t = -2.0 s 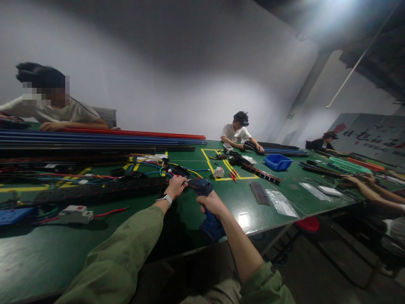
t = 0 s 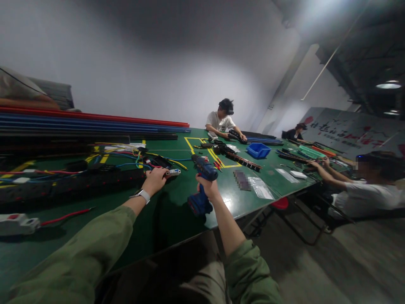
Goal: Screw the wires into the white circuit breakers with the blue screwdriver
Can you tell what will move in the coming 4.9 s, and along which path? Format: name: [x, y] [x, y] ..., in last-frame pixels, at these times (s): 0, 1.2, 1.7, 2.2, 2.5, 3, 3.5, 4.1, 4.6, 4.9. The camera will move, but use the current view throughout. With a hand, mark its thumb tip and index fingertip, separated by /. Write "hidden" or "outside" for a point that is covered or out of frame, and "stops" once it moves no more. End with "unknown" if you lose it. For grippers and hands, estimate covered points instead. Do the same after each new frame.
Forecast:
blue cordless screwdriver: [202, 183] [204, 170] stops
short red wire: hidden hidden hidden hidden [224, 165] [218, 174] [181, 172] [180, 171] [179, 172] [183, 170]

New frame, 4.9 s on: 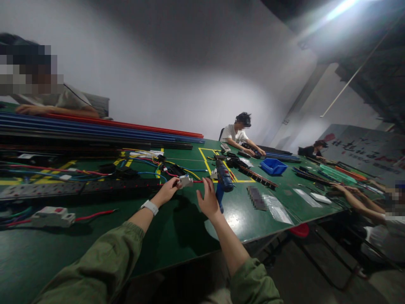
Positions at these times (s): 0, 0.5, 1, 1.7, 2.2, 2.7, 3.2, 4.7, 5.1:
blue cordless screwdriver: [222, 183] [222, 183] [222, 188] [221, 207] [219, 212] stops
right hand: [200, 190]/[201, 179] [224, 197]/[235, 187] [215, 184]/[215, 182] [211, 201]/[213, 198] [208, 204]/[209, 202] stops

